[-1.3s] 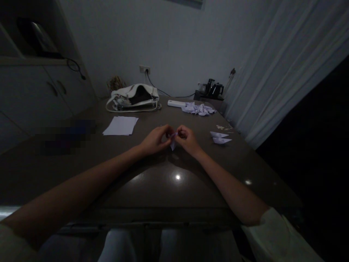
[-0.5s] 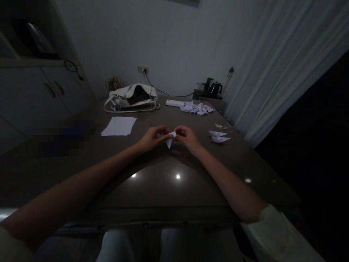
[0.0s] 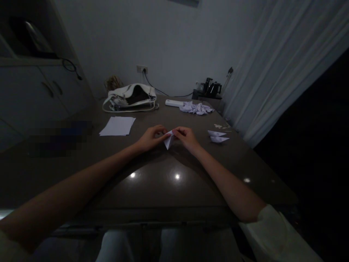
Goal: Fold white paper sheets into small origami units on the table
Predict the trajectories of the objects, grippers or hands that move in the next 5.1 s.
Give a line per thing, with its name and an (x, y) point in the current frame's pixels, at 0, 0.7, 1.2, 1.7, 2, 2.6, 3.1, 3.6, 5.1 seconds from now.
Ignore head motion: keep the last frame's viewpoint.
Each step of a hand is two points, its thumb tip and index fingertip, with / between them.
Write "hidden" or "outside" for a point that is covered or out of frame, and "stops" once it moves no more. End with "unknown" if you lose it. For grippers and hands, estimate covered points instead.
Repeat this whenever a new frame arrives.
small folded white paper: (168, 139) (168, 138) (168, 138) (169, 140) (168, 139) (165, 141) (165, 145) (168, 146) (169, 143)
left hand: (171, 135)/(168, 138) (171, 134)/(169, 129) (169, 135)/(168, 127) (170, 138)/(169, 126) (170, 136)/(169, 127) (168, 134)/(165, 132) (167, 138)/(165, 137) (167, 140)/(166, 140) (164, 137)/(165, 140)
right hand: (171, 131)/(171, 134) (170, 133)/(171, 128) (170, 133)/(171, 129) (169, 135)/(171, 134) (169, 134)/(171, 139) (170, 137)/(172, 139) (171, 146)/(171, 146) (171, 145)/(173, 145) (172, 142)/(176, 144)

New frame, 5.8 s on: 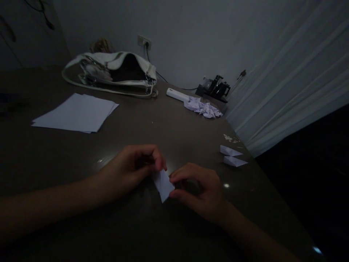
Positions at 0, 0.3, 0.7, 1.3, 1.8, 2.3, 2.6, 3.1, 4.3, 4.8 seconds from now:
small folded white paper: (164, 185) (161, 196) (157, 207) (153, 207) (155, 205) (158, 194) (159, 194) (159, 188) (160, 194) (166, 188)
left hand: (160, 167)/(158, 172) (162, 175)/(147, 180) (160, 184)/(148, 190) (162, 185)/(140, 185) (163, 183)/(137, 180) (161, 176)/(140, 176) (161, 175)/(144, 178) (163, 170)/(152, 170) (161, 199)/(160, 184) (163, 204)/(166, 186)
right hand: (169, 195)/(170, 186) (165, 206)/(170, 200) (159, 227)/(167, 212) (162, 220)/(165, 214) (164, 219)/(173, 224) (173, 188)/(182, 196) (173, 185)/(181, 200) (173, 178)/(181, 194) (167, 194)/(166, 187) (179, 175)/(175, 175)

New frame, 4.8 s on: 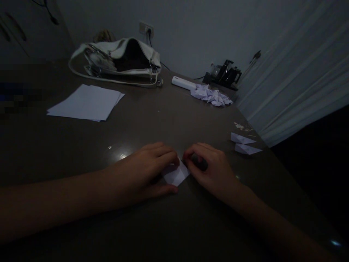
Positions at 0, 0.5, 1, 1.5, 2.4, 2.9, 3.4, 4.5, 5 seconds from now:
small folded white paper: (176, 172) (174, 169) (175, 172) (179, 169) (176, 164) stops
left hand: (174, 187)/(177, 170) (171, 170)/(173, 157) (173, 172)/(171, 163) (171, 166)/(167, 167) (163, 156)/(170, 162) (160, 160)/(169, 165) (157, 162)/(163, 168) (149, 180)/(167, 170) (154, 187)/(172, 174)
right hand: (190, 160)/(185, 160) (184, 162)/(179, 158) (177, 165)/(180, 160) (180, 163)/(180, 160) (190, 167)/(187, 168) (194, 166)/(188, 169) (194, 168)/(191, 173) (199, 173)/(190, 175) (200, 165)/(191, 162)

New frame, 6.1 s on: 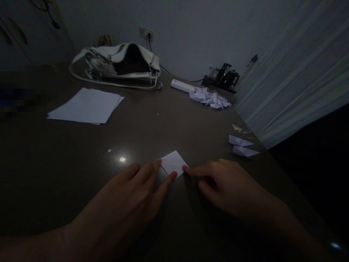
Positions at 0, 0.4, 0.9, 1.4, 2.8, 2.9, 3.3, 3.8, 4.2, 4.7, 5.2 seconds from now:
small folded white paper: (174, 164) (173, 165) (175, 164) (180, 157) (181, 167) stops
left hand: (151, 195)/(172, 177) (164, 165)/(160, 157) (171, 170)/(164, 158) (163, 156)/(165, 158) (170, 171)/(165, 173) (170, 171)/(165, 173) (170, 169)/(165, 171) (170, 167)/(164, 172) (168, 167)/(163, 170) (164, 165)/(172, 164) (163, 173)/(181, 171)
right hand: (201, 179)/(182, 169) (200, 180)/(182, 172) (183, 173)/(186, 168) (196, 159)/(191, 159) (190, 170)/(189, 172) (190, 170)/(190, 172) (190, 170)/(189, 172) (190, 171)/(188, 170) (190, 170)/(188, 170) (191, 169)/(188, 165) (188, 169)/(187, 169)

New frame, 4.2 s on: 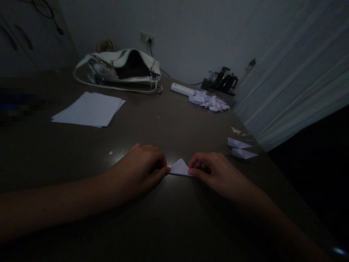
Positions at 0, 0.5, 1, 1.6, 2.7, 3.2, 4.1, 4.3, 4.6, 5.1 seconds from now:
small folded white paper: (180, 168) (179, 168) (179, 167) (176, 168) (176, 175) (171, 182) (181, 178) (181, 184) (180, 179) (180, 168)
left hand: (168, 169)/(163, 171) (164, 166)/(171, 165) (163, 174)/(180, 173) (170, 175)/(175, 169) (174, 169)/(172, 177) (173, 175)/(163, 186) (173, 171)/(160, 185) (178, 180)/(162, 189) (174, 177)/(160, 189) (174, 172)/(159, 186)
right hand: (189, 171)/(187, 171) (189, 171)/(187, 167) (187, 171)/(186, 170) (179, 173)/(182, 170) (180, 166)/(180, 169) (174, 172)/(179, 181) (182, 165)/(189, 180) (180, 170)/(187, 187) (185, 163)/(193, 184) (185, 159)/(182, 167)

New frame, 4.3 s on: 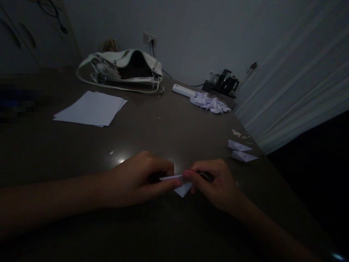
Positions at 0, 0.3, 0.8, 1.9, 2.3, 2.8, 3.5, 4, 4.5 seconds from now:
small folded white paper: (182, 186) (180, 181) (181, 170) (180, 177) (183, 174) (175, 170) (175, 175) (183, 167) (180, 189)
left hand: (179, 182)/(163, 191) (175, 179)/(160, 190) (175, 174)/(160, 188) (178, 176)/(180, 172) (177, 183)/(183, 166) (176, 172)/(172, 173) (177, 169)/(168, 177) (180, 178)/(175, 188) (179, 192)/(165, 206)
right hand: (181, 172)/(188, 189) (186, 165)/(194, 186) (186, 160)/(183, 169) (180, 174)/(180, 166) (183, 166)/(186, 162) (187, 164)/(185, 181) (174, 183)/(182, 191) (183, 177)/(184, 191) (178, 190)/(189, 213)

